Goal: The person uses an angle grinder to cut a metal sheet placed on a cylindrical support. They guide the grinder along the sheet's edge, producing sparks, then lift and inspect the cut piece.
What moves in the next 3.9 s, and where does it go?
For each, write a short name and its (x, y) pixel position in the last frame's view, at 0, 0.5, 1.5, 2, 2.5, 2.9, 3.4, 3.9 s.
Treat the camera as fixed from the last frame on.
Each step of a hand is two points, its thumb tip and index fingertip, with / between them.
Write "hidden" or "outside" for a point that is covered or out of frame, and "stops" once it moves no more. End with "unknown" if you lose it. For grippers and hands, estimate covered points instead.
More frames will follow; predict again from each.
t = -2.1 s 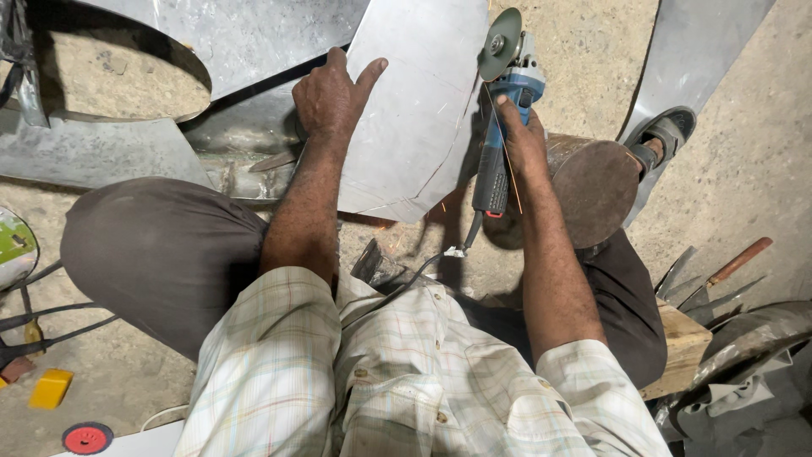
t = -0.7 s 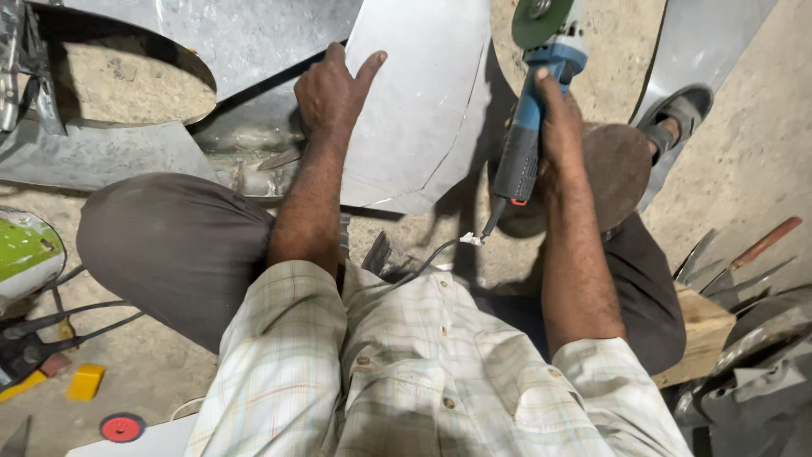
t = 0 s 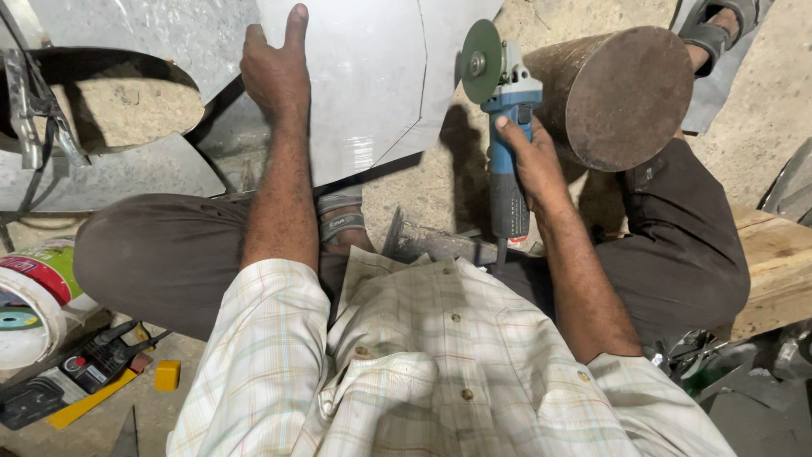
blue angle grinder with green disc: (509, 131) (508, 109) (515, 115) (519, 119) (515, 116) (516, 109) (517, 117) (520, 107)
flat metal sheet panel: (368, 70) (384, 74) (400, 77) (406, 74) stops
left hand: (305, 4)/(280, 31) (327, 11)/(291, 34) (342, 9)/(319, 32) (344, 5)/(327, 32) (342, 12)/(328, 42) stops
right hand: (502, 120)/(499, 119) (497, 99)/(500, 98) (506, 104)/(509, 102) (505, 111)/(510, 108) (501, 107)/(507, 104) (500, 99)/(510, 98) (502, 110)/(508, 108) (501, 97)/(510, 99)

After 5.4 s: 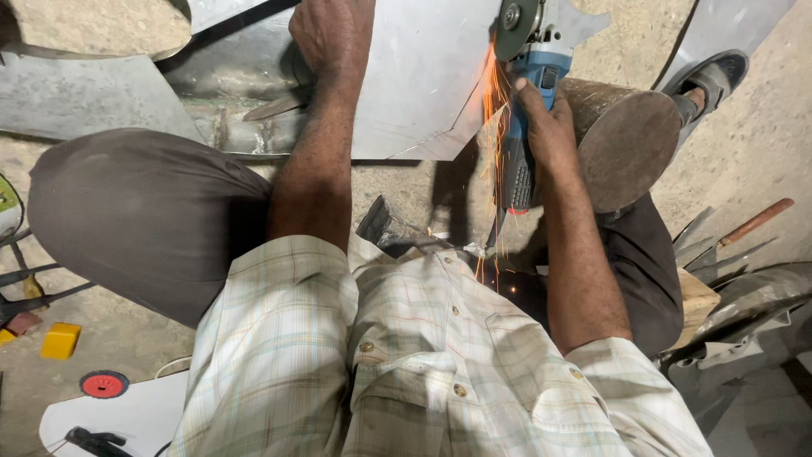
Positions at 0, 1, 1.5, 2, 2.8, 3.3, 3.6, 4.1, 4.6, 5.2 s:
blue angle grinder with green disc: (530, 99) (506, 143) (498, 152) (481, 131) (503, 113) (505, 115) (506, 112) (513, 109) (509, 108) (512, 102)
flat metal sheet panel: (421, 61) (412, 63) (372, 50) (355, 46) (387, 54) (388, 57) (391, 59) (394, 59) (393, 59) (387, 53)
right hand: (523, 85)/(534, 83) (499, 132)/(499, 134) (496, 143)/(490, 141) (474, 120)/(473, 116) (491, 105)/(497, 100) (492, 104)/(496, 98) (495, 103)/(500, 101) (500, 94)/(503, 93) (501, 96)/(500, 102) (503, 91)/(511, 86)

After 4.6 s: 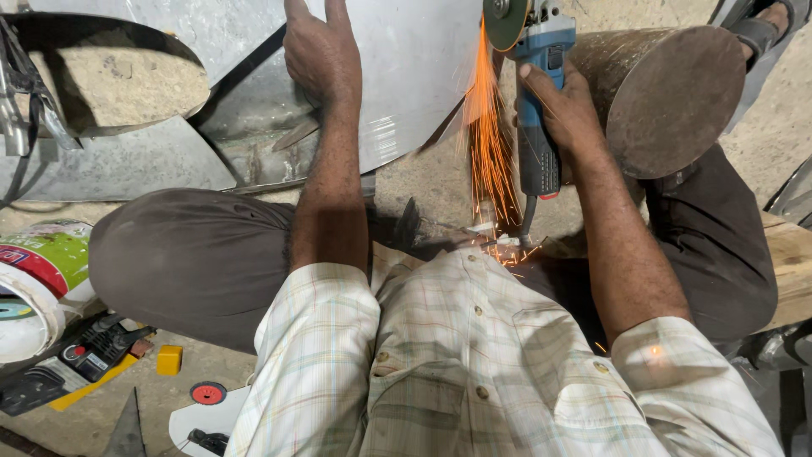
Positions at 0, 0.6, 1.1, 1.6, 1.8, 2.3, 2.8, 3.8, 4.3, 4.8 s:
blue angle grinder with green disc: (538, 81) (540, 74) (539, 81) (568, 105) (579, 120) (567, 122) (573, 119) (555, 111) (563, 117) (481, 125)
flat metal sheet panel: (409, 58) (402, 54) (393, 33) (375, 4) outside outside outside outside outside outside
curved metal offcut: hidden hidden hidden (469, 35) outside outside outside outside stops
left hand: outside/(309, 3) outside outside outside outside outside outside unknown
right hand: (524, 71)/(528, 76) (526, 65)/(537, 56) (523, 67)/(532, 72) (581, 81)/(553, 96) (603, 104)/(567, 111) (629, 113)/(552, 107) (634, 115)/(558, 99) (609, 109)/(541, 103) (580, 109)/(547, 99) (472, 116)/(469, 99)

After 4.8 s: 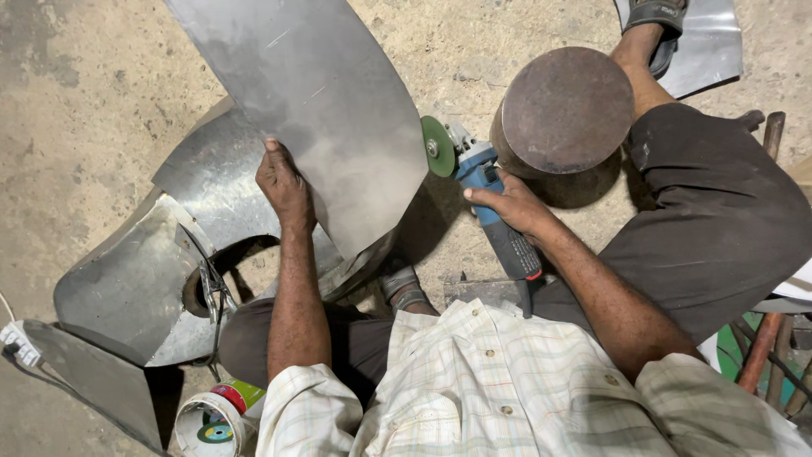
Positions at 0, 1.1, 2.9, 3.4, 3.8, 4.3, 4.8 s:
blue angle grinder with green disc: (486, 197) (506, 176) outside outside outside outside outside
flat metal sheet panel: (324, 108) (353, 157) (302, 218) (302, 218) (302, 218) (302, 218) (325, 169)
left hand: (272, 144)/(288, 173) (305, 161)/(318, 182) (351, 442)/(348, 444) unknown
right hand: (469, 194)/(471, 184) (506, 166)/(503, 167) unknown

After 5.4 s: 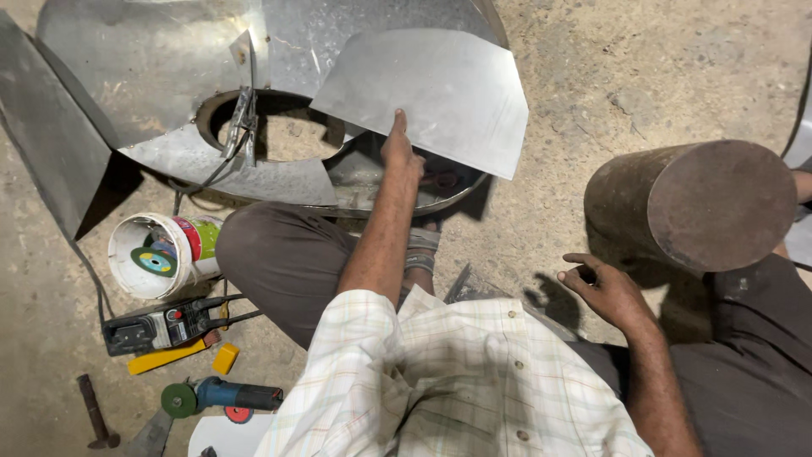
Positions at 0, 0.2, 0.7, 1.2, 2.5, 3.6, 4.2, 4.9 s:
flat metal sheet panel: (431, 96) (433, 100) (442, 118) (433, 120) (422, 111) (421, 154) (261, 234) (489, 154)
left hand: (403, 103)/(409, 117) (408, 108)/(417, 125) (426, 126)/(432, 140) (422, 138)/(429, 155) (407, 122)/(411, 132) (345, 140)/(371, 135) (198, 36)/(252, 26) (474, 101)/(435, 122)
right hand: (563, 276)/(569, 259) (562, 274)/(570, 257) (559, 258)/(565, 239) (504, 269)/(509, 249) (522, 247)/(528, 230) (530, 197)/(539, 186) (547, 217)/(550, 191) (564, 180)/(561, 177)

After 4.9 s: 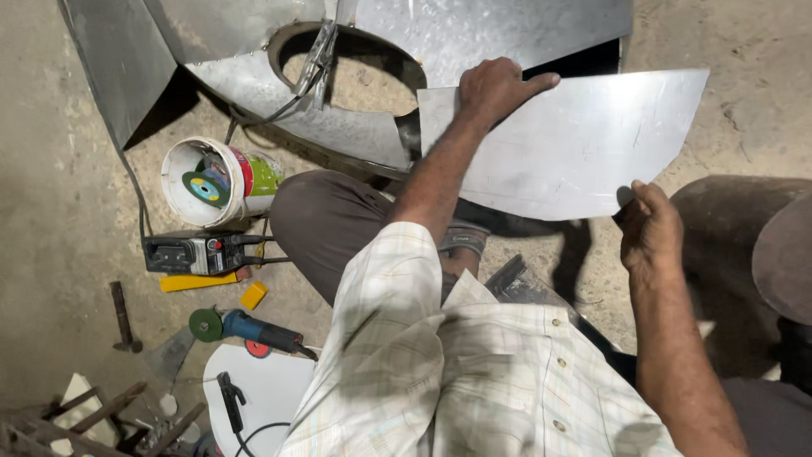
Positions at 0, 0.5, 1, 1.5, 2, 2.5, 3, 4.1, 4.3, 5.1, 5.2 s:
flat metal sheet panel: (565, 142) (510, 138) (504, 126) (507, 124) (501, 119) (493, 116) (493, 116) (486, 121) (482, 120) (725, 98) (781, 110)
left hand: (562, 81)/(511, 96) (506, 83)/(478, 90) (488, 78)/(462, 70) (483, 80)/(468, 72) (482, 75)/(463, 64) (400, 71)/(382, 49) (374, 70)/(353, 45) (425, 105)/(403, 81) (424, 99)/(414, 65) (651, 59)/(595, 40) (711, 100)/(668, 75)
right hand: (638, 186)/(632, 181) (596, 168)/(589, 164) (590, 146)/(583, 148) (603, 185)/(599, 180) (577, 206)/(574, 199) (562, 228)/(565, 221) (589, 266)/(597, 251) (601, 311)/(612, 297) (599, 309)/(609, 295) (570, 286)/(579, 268) (572, 294)/(582, 275)

